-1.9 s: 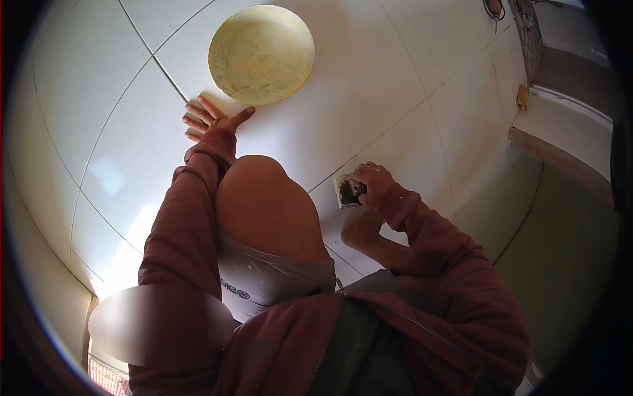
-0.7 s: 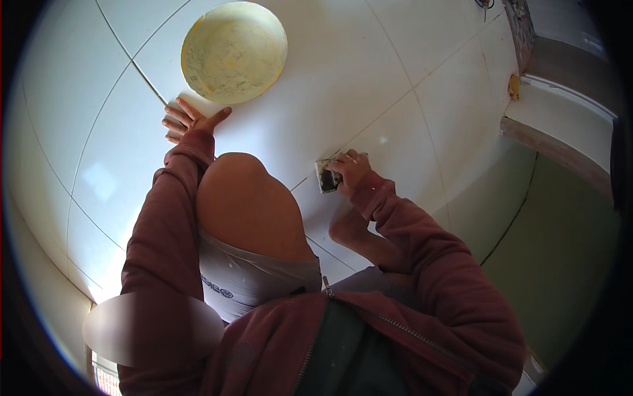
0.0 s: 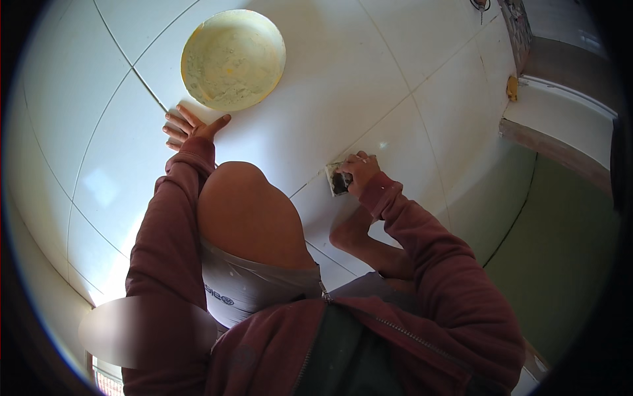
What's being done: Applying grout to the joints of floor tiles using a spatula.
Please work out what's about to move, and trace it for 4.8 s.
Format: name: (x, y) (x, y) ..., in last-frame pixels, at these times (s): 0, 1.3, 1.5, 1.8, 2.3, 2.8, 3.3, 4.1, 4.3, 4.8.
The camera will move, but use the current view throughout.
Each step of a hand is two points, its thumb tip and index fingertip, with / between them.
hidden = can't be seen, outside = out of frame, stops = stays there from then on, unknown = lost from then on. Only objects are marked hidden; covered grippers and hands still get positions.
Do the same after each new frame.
dark grout float with handle: (343, 178) (311, 211) (314, 203) (316, 208) (312, 193) (297, 228) (341, 172) (317, 192) (322, 186) (296, 213)
right hand: (353, 180)/(341, 172) (312, 219)/(301, 208) (315, 210)/(304, 199) (328, 203)/(318, 192) (315, 196)/(310, 185) (303, 228)/(294, 218) (346, 175)/(341, 162) (316, 203)/(308, 191) (323, 202)/(314, 188) (299, 221)/(292, 208)

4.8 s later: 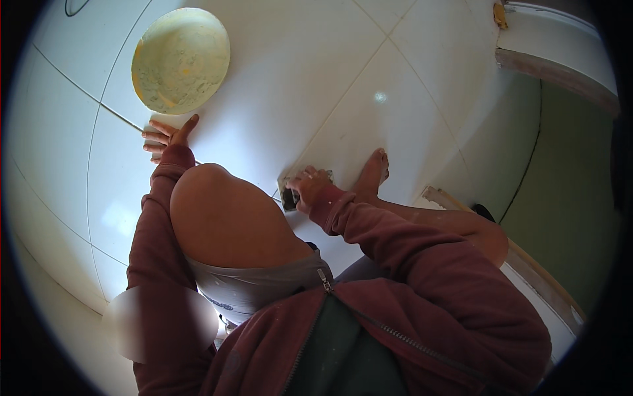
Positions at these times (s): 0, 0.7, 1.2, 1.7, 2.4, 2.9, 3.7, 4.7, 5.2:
dark grout float with handle: (301, 190) (302, 177) (289, 208) (311, 165) (322, 174) (306, 189) (319, 158) (341, 168) (473, 132)
right hand: (306, 198)/(296, 186) (300, 198)/(290, 190) (291, 216)/(283, 205) (318, 165)/(311, 155) (329, 168)/(321, 158) (313, 185)/(307, 176) (320, 165)/(311, 150) (356, 158)/(335, 147) (497, 132)/(465, 86)

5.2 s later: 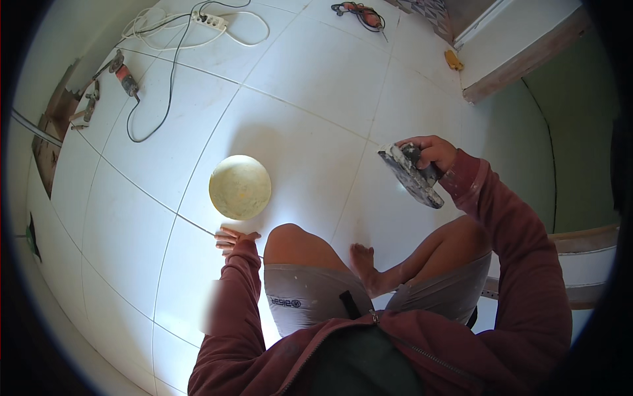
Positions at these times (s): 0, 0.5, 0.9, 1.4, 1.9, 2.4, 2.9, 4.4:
dark grout float with handle: (411, 175) (338, 105) (232, 140) (286, 130) (412, 228) (308, 229) (265, 182) (336, 296)
left hand: (256, 233)/(220, 229) (212, 204)/(215, 208) (213, 205)/(207, 213) (205, 200)/(202, 189) (238, 189)/(223, 169) (226, 209)/(221, 167) (246, 210)/(227, 174) (247, 208)/(228, 174)
right hand: (425, 167)/(396, 153) (354, 98)/(340, 76) (238, 128)/(234, 126) (287, 118)/(283, 117) (429, 228)/(428, 195) (314, 223)/(317, 202) (267, 168)/(270, 165) (338, 300)/(335, 285)

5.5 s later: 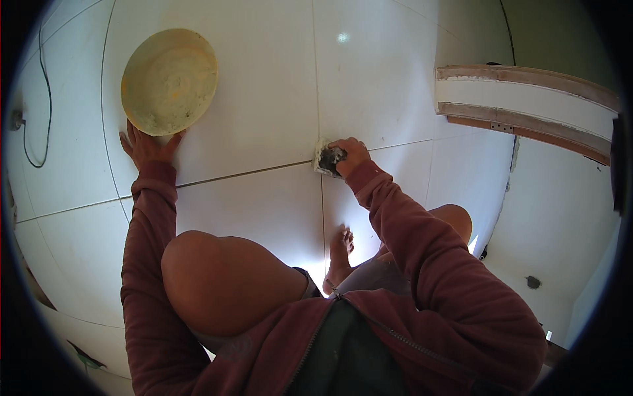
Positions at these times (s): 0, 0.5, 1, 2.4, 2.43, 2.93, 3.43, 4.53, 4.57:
dark grout float with handle: (331, 159) (338, 136) (341, 180) (361, 170) (364, 165) (362, 174) (368, 163) stops
right hand: (345, 158)/(335, 145) (349, 136)/(336, 124) (351, 181)/(336, 171) (366, 173)/(352, 161) (365, 172)/(353, 158) (363, 176)/(354, 167) (375, 171)/(364, 161) stops

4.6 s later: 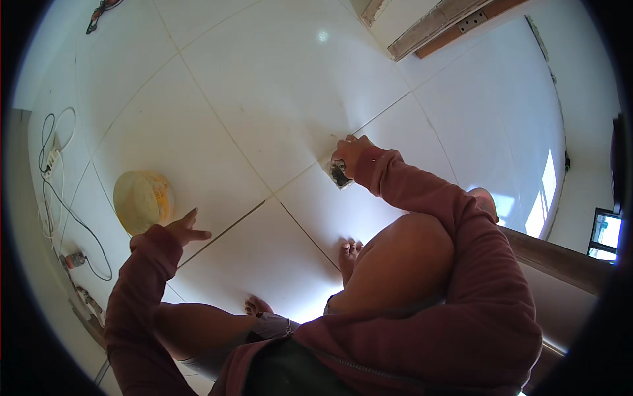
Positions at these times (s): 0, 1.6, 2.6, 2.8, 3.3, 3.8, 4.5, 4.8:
dark grout float with handle: (341, 168) (363, 149) (404, 211) (496, 254) (488, 294) (461, 383) (417, 357) (455, 239)
red plastic bucket: (482, 204) (482, 204) (482, 204) (480, 241) (485, 267) (425, 363) (397, 364) hidden
left hand: (209, 233)/(193, 211) (198, 223)/(190, 193) (181, 194)/(176, 183) (188, 164)/(186, 152) (228, 144)/(230, 132) (233, 167)/(240, 157) (224, 173)/(231, 161) (222, 173)/(229, 153)
right hand: (350, 167)/(337, 161) (372, 152)/(358, 145) (401, 222)/(399, 203) (501, 257)/(498, 242) (501, 300)/(497, 288) (475, 384)/(472, 376) (434, 350)/(432, 349) (454, 256)/(447, 246)

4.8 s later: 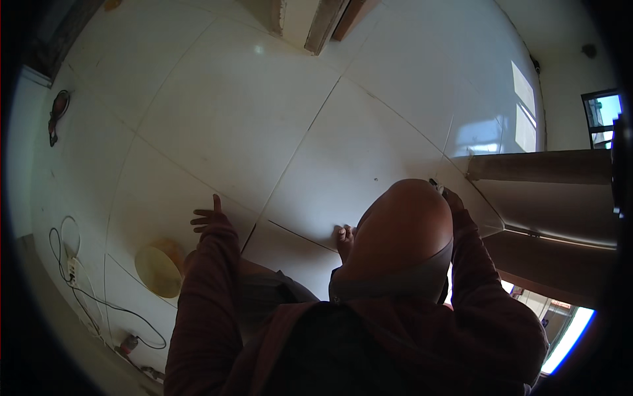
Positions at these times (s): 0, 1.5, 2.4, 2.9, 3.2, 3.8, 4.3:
dark grout float with handle: (436, 187) (333, 133) (334, 118) (308, 170) (338, 109) (335, 114) (291, 178)
left hand: (212, 219)/(210, 200) (212, 263)/(192, 244) (208, 248)/(190, 233) (206, 257)/(192, 235) stops
right hand: (441, 203)/(432, 196) (338, 124)/(326, 125) (341, 117)/(330, 115) (314, 169)/(308, 165) (343, 108)/(333, 104) (344, 107)/(332, 107) (297, 178)/(290, 169)

